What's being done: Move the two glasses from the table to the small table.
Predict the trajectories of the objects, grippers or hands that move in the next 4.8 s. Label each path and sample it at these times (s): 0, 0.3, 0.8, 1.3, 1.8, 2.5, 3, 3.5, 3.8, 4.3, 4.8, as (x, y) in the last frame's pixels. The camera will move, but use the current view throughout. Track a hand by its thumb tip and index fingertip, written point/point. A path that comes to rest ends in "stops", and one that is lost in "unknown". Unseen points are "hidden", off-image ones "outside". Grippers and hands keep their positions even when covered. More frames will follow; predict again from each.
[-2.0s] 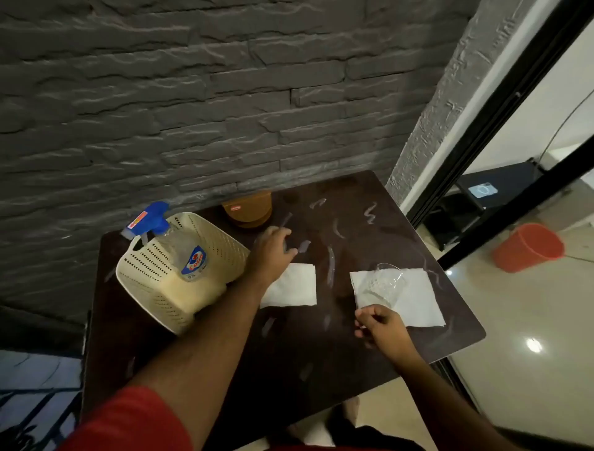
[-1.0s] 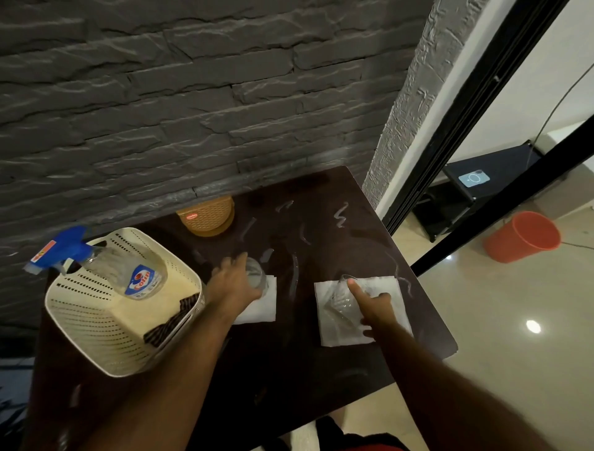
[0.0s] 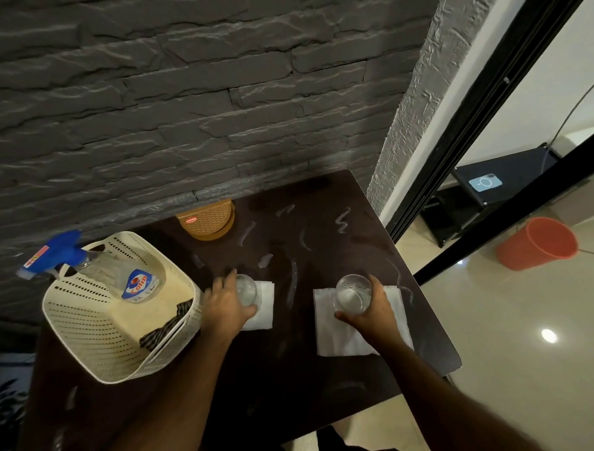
clear drinking glass: (244, 291) (236, 294) (238, 305) (189, 399) hidden hidden hidden hidden outside outside outside
clear drinking glass: (354, 295) (353, 295) (349, 288) (290, 314) outside outside outside outside outside outside outside
left hand: (258, 303)/(232, 270) (263, 305)/(210, 286) (265, 304)/(228, 286) (235, 359)/(181, 341) outside unknown
right hand: (334, 316)/(368, 277) (335, 319)/(368, 278) (338, 311)/(357, 272) (281, 343)/(289, 290) outside outside outside outside outside outside unknown

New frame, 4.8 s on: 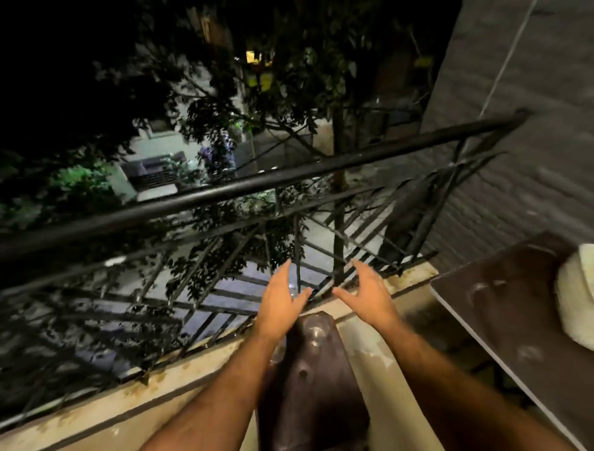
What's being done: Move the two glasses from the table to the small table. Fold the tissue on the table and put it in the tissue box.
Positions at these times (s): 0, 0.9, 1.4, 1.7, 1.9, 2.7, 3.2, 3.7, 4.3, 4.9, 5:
left hand: (311, 287)/(288, 259) outside outside outside outside outside outside outside outside outside outside
right hand: (333, 291)/(353, 262) outside outside outside outside outside outside outside outside outside outside

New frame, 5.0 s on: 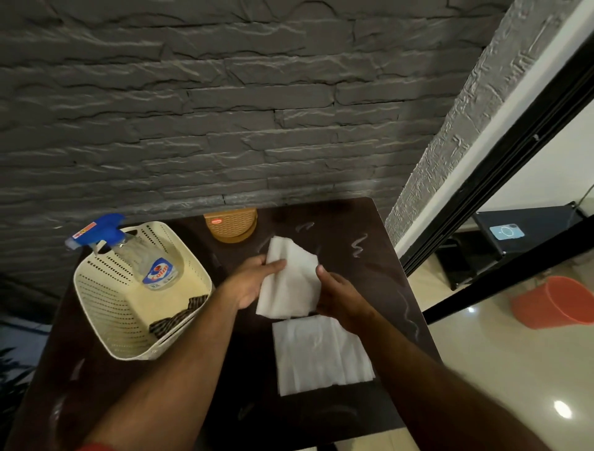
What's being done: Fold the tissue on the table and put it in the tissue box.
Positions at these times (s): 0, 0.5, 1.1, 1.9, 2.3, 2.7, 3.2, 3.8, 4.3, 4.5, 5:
small white tissue: (290, 279) (369, 318) (339, 349) (336, 350) (339, 336) hidden hidden hidden hidden hidden hidden
large white tissue: (321, 354) (322, 351) (307, 353) (311, 352) (321, 350) (341, 338) (343, 350) (335, 353) (332, 354) (333, 353) (342, 350)
left hand: (287, 264)/(284, 261) (282, 329)/(270, 338) (289, 352)/(273, 354) (298, 347)/(294, 348) (323, 339)/(320, 342) (355, 333)/(354, 331) (342, 327)/(343, 319) (342, 360)/(334, 321) (342, 380)/(331, 319) (348, 371)/(333, 315) (279, 270)/(270, 240)
right hand: (313, 268)/(305, 277) (370, 307)/(369, 306) (349, 343)/(349, 337) (334, 342)/(334, 337) (329, 342)/(322, 342) (362, 318)/(356, 335) (361, 325)/(355, 321) (348, 370)/(344, 315) (350, 371)/(345, 313) (346, 367)/(343, 312) (288, 281)/(289, 255)

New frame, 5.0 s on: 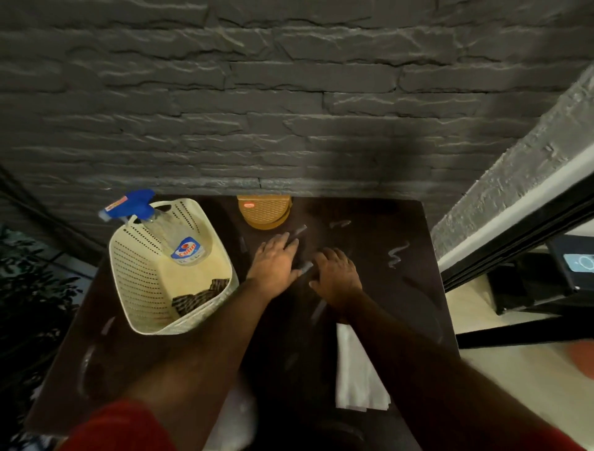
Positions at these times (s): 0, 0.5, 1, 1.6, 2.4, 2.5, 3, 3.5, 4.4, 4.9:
large white tissue: (358, 372) (358, 372) (358, 372) (358, 372) (355, 364) (357, 360) (347, 266) (333, 274) (339, 279) (341, 279)
brown tissue holder: (265, 211) (264, 208) (282, 228) (347, 282) (354, 291) (354, 291) (354, 291) (345, 290) stops
left hand: (300, 268)/(296, 234) (254, 222)/(258, 186) (276, 238)/(282, 212) (321, 271)/(326, 260) (362, 348)/(352, 330) (371, 342)/(360, 327) (349, 282)/(345, 264) (326, 278)/(325, 273) (339, 275)/(334, 274) (322, 267)/(318, 261)
right hand: (308, 281)/(315, 253) (267, 218)/(269, 190) (280, 241)/(285, 213) (374, 274)/(369, 271) (374, 347)/(380, 342) (371, 346)/(373, 337) (376, 274)/(374, 269) (365, 272)/(361, 271) (358, 269)/(362, 268) (376, 263)/(374, 250)

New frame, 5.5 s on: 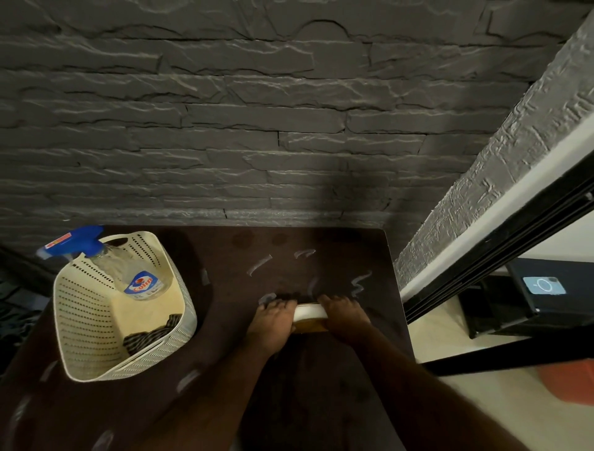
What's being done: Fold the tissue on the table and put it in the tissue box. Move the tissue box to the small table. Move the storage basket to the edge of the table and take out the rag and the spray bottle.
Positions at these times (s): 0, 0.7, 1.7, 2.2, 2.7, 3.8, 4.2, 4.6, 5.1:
large white tissue: (309, 312) (261, 341) outside outside outside outside hidden hidden hidden
brown tissue holder: (310, 325) (264, 359) outside outside outside outside hidden hidden hidden
left hand: (295, 322)/(296, 297) (242, 362)/(240, 337) outside outside outside outside outside outside (50, 426)/(35, 389)
right hand: (323, 319)/(320, 300) (280, 350)/(272, 323) outside outside outside outside outside outside (128, 401)/(144, 365)

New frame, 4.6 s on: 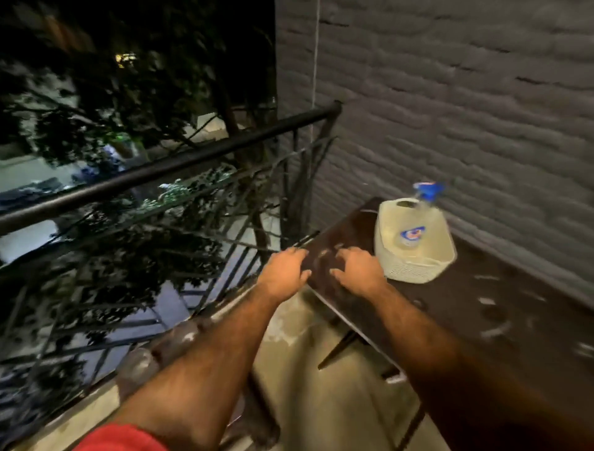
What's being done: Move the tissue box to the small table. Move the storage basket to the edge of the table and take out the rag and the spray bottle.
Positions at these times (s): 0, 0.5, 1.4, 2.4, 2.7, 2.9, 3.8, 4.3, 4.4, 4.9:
cream plastic basket: (414, 242) (414, 242) (414, 239) outside outside outside outside stops
spray bottle with blue nozzle: (418, 219) (418, 219) (418, 219) (418, 219) (418, 219) (418, 219) (591, 388) outside outside (563, 247)
dark checkered rag: (415, 261) (415, 261) (415, 261) (415, 261) (415, 261) (415, 261) outside outside outside (503, 235)
left hand: (315, 269)/(312, 250) (423, 248)/(416, 232) (398, 225)/(396, 217) (547, 353)/(564, 332) (545, 352)/(561, 340) (556, 356)/(568, 349) (565, 430)/(568, 422) outside outside (543, 209)/(549, 224)
right hand: (336, 270)/(343, 260) (450, 267)/(456, 260) (455, 255)/(455, 250) outside outside outside outside outside outside outside

